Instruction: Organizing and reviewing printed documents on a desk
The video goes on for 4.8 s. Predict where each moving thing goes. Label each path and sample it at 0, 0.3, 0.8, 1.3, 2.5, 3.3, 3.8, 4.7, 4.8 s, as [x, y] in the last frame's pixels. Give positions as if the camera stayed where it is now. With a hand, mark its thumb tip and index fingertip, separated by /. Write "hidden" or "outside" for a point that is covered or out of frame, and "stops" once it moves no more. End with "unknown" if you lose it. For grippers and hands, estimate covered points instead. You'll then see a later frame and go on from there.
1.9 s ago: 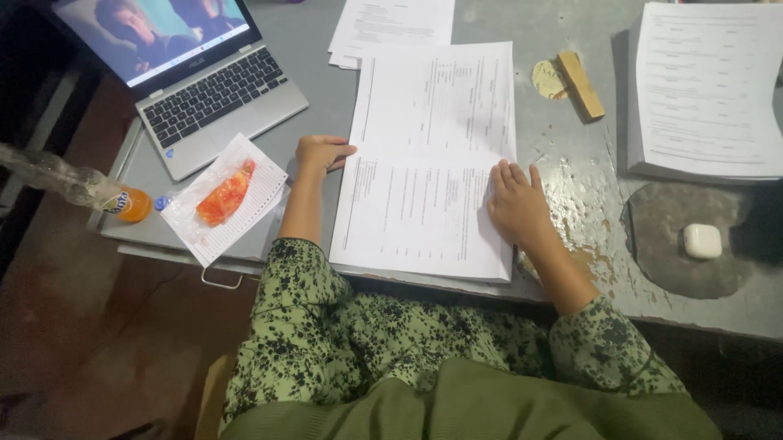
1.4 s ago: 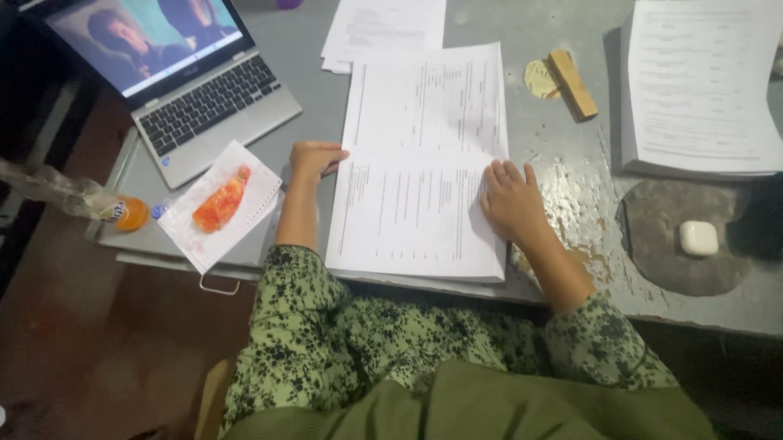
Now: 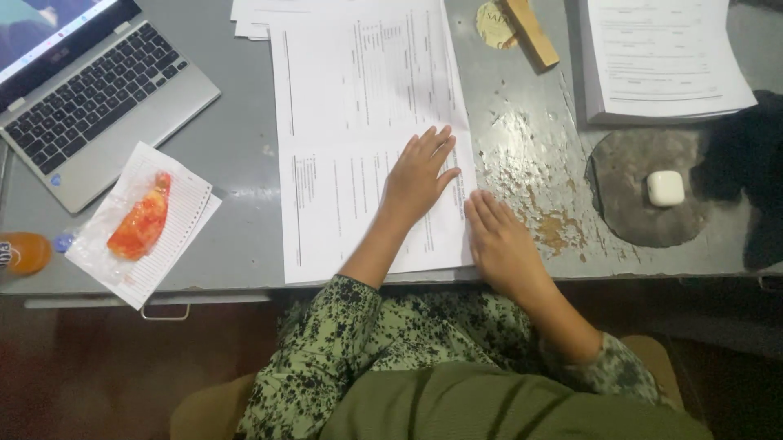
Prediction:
large folded printed sheets: [373, 144] [374, 142] [377, 150] [371, 148] [376, 181] [379, 178] [374, 170] [377, 169] [379, 165]
wooden block: [530, 29] [530, 29] [530, 29] [530, 29] [530, 29] [517, 45] [485, 173] [458, 33] [463, 26]
left hand: [460, 169]/[455, 139] [463, 175]/[454, 141] [463, 198]/[445, 129] [463, 177]/[428, 119] [463, 243]/[446, 174] [472, 221]/[464, 176] [472, 211]/[459, 165] [474, 209]/[458, 172] [472, 205]/[461, 164]
right hand: [473, 239]/[465, 205] [486, 290]/[476, 259] [450, 162]/[448, 146] [464, 228]/[459, 220] [459, 149]/[445, 121] [506, 57]/[515, 45] [488, 194]/[476, 168] [463, 44]/[452, 30] [470, 35]/[456, 19]

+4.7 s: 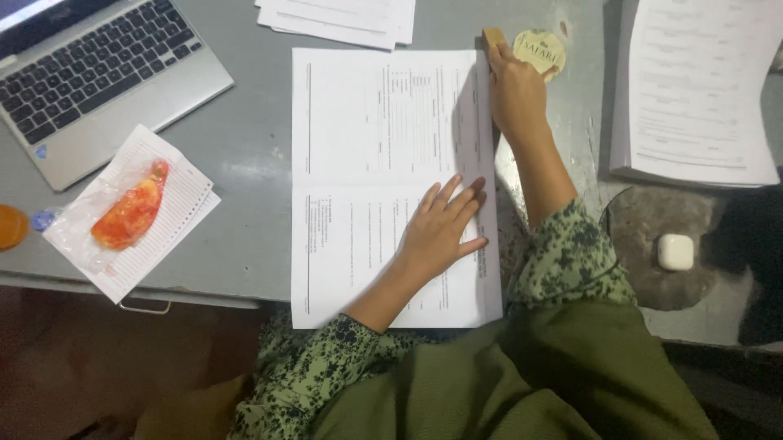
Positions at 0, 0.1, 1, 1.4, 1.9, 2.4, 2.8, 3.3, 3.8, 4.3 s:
large folded printed sheets: [393, 185] [395, 182] [387, 167] [392, 173] [391, 216] [396, 224] [442, 238] [510, 391] [628, 223] [425, 186]
wooden block: [500, 59] [506, 52] [515, 283] [538, 355] [592, 224] [597, 229] stops
left hand: [487, 241]/[476, 201] [486, 237]/[480, 194] [488, 228]/[470, 154] [486, 226]/[472, 159] [487, 279]/[481, 218] [491, 277]/[483, 227] [440, 243]/[436, 209] [368, 267]/[373, 259] [390, 266]/[390, 256] [373, 253]/[367, 240]
right hand: [501, 68]/[491, 51] [509, 59]/[497, 40] [518, 311]/[500, 280] [545, 383]/[529, 355] [582, 236]/[586, 215] [493, 316]/[487, 331] [569, 307]/[561, 285] outside unknown

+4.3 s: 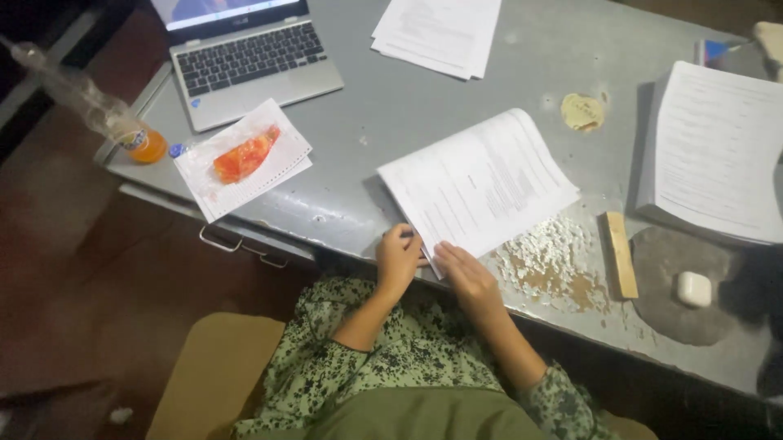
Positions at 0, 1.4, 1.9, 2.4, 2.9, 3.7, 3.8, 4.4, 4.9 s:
large folded printed sheets: [477, 186] [479, 194] [482, 205] [483, 211] [481, 211] [484, 213] stops
left hand: [420, 238]/[416, 230] [448, 217]/[422, 174] [454, 229]/[440, 185] [452, 228]/[443, 188] [453, 228]/[443, 189] [450, 229]/[443, 191] [451, 230]/[444, 192] [430, 224]/[433, 198] [412, 263]/[418, 212]
right hand: [444, 266]/[434, 256] [420, 285]/[418, 274] [442, 275]/[438, 265] [458, 217]/[455, 187] [472, 197]/[466, 169] [483, 189]/[482, 169] [451, 199]/[445, 178] [576, 263]/[585, 242] [438, 322]/[438, 291]

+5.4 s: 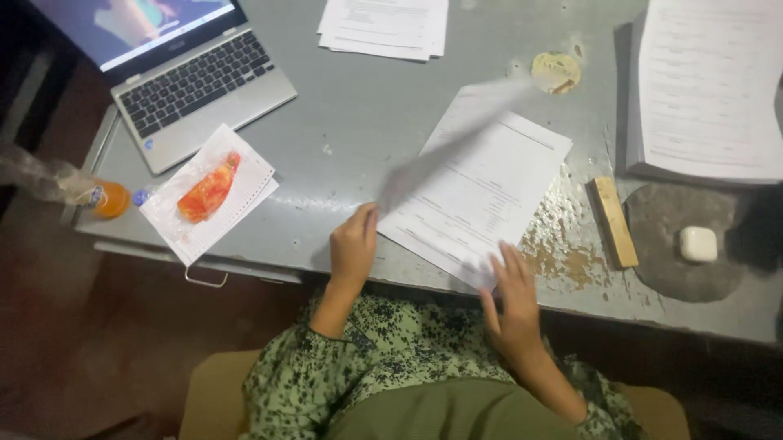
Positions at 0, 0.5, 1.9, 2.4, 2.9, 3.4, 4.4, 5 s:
large folded printed sheets: [477, 183] [434, 166] [425, 163] [435, 162] [440, 160] [439, 180] [398, 163] [360, 152]
left hand: [378, 215]/[379, 208] [370, 215]/[339, 193] [457, 235]/[456, 199] [464, 179]/[451, 141] [504, 134]/[475, 95] [516, 132]/[487, 88] [394, 255]/[390, 248] [373, 261]/[353, 246]
right hand: [482, 288]/[492, 257] [468, 298]/[468, 265] [468, 295]/[448, 270] [467, 290]/[452, 267] [487, 293]/[458, 268] [501, 305]/[471, 284] [375, 202]/[370, 207] [294, 171]/[286, 166]

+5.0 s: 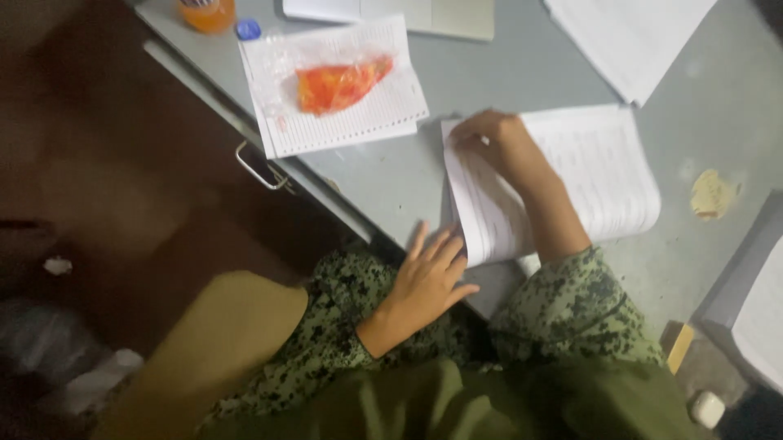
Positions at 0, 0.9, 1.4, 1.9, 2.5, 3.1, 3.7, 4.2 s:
large folded printed sheets: [553, 183] [545, 176] [544, 166] [548, 164] [554, 165] [547, 170] [548, 181] [577, 204]
wooden block: [675, 350] [675, 350] [675, 350] [675, 350] [675, 350] [675, 350] [675, 350] [571, 307]
left hand: [480, 290]/[463, 260] [458, 253]/[444, 230] [492, 272]/[494, 234] [494, 284]/[496, 238] [494, 281]/[503, 242] [497, 286]/[504, 243] [502, 295]/[514, 259] [544, 329]/[540, 280]
right hand: [456, 145]/[453, 135] [465, 122]/[455, 119] [454, 118]/[450, 110] [451, 117]/[452, 113] [456, 121]/[454, 112] [510, 200]/[500, 181] [620, 316]/[655, 293] [561, 306]/[561, 289]

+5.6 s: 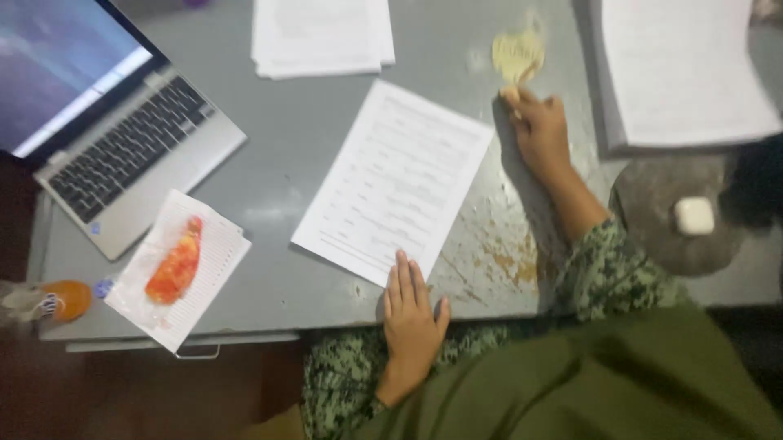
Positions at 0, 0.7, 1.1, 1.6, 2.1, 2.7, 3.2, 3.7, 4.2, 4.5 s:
large folded printed sheets: [394, 186] [433, 211] [425, 212] [427, 214] [439, 205] [441, 211] [430, 209] [433, 223] [415, 205] [411, 208]
wooden block: [521, 116] [411, 239] [365, 163] [388, 176] [428, 215] [416, 241] [569, 220] [565, 233] [565, 233] [563, 241]
left hand: [446, 293]/[413, 259] [377, 293]/[380, 278] [373, 300]/[373, 277] [379, 302]/[376, 278] [385, 304]/[382, 276] [405, 308]/[401, 278] [401, 300]/[371, 270] [419, 299]/[410, 263] [399, 306]/[367, 278] [416, 305]/[381, 280]
right hand: [513, 112]/[503, 88] [387, 260]/[377, 254] [347, 186]/[332, 169] [363, 194]/[352, 178] [426, 219]/[417, 197] [537, 214]/[543, 188] [553, 225]/[559, 196] [432, 312]/[418, 279] [446, 213]/[463, 172] [508, 198]/[523, 171]

